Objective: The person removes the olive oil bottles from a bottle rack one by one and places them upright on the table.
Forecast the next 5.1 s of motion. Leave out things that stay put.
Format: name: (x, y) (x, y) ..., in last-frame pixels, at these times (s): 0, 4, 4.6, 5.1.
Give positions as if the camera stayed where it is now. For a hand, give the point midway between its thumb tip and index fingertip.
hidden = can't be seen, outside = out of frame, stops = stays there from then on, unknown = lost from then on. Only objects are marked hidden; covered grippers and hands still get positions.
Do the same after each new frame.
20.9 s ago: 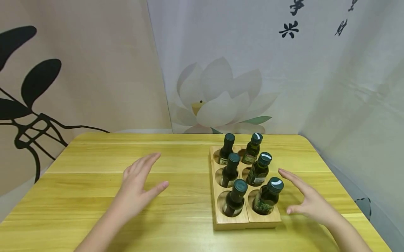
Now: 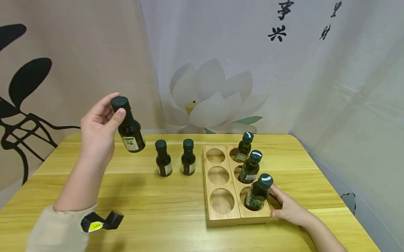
dark round olive oil bottle: (129, 128) (142, 160) stops
left hand: (120, 102) (242, 161) (261, 177) (265, 180)

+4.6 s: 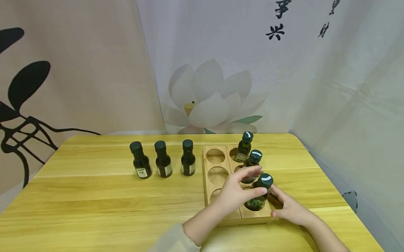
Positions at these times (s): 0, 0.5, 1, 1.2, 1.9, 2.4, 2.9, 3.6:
green-labeled olive oil bottle with white cap marking: (258, 196) (259, 195) (260, 193) (260, 191) (238, 169) (212, 161) (197, 156) (187, 168)
left hand: (261, 177) (265, 179) (266, 177) (265, 173) (240, 151) (214, 141) (196, 137) (185, 151)

